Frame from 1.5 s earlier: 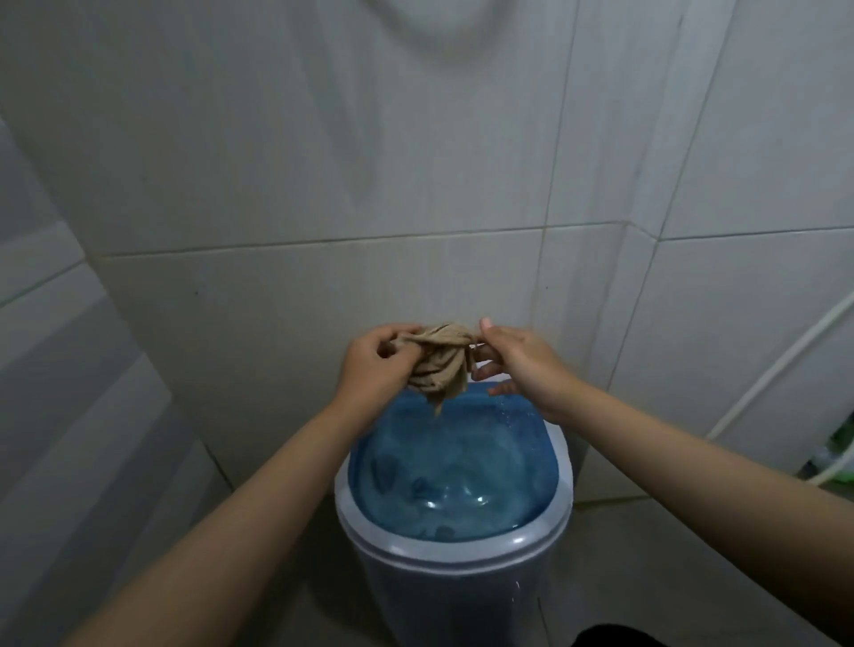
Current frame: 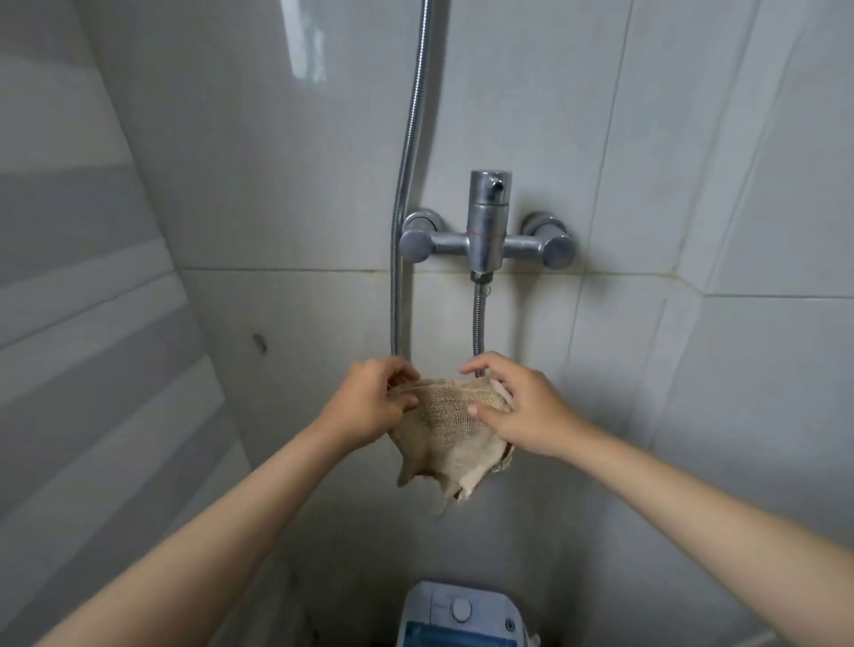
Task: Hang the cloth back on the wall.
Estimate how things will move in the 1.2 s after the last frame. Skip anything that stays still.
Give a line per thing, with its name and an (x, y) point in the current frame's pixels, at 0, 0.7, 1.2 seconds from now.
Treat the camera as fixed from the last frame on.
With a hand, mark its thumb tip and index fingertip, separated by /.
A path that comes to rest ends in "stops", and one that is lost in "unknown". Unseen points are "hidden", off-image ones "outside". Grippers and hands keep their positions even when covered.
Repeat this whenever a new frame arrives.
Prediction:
beige cloth: (451, 434) (256, 373) (258, 378)
left hand: (414, 395)/(418, 380) (235, 344)/(230, 353) (245, 384)/(251, 378)
right hand: (467, 407)/(458, 375) (274, 343)/(270, 341) (275, 370)/(266, 343)

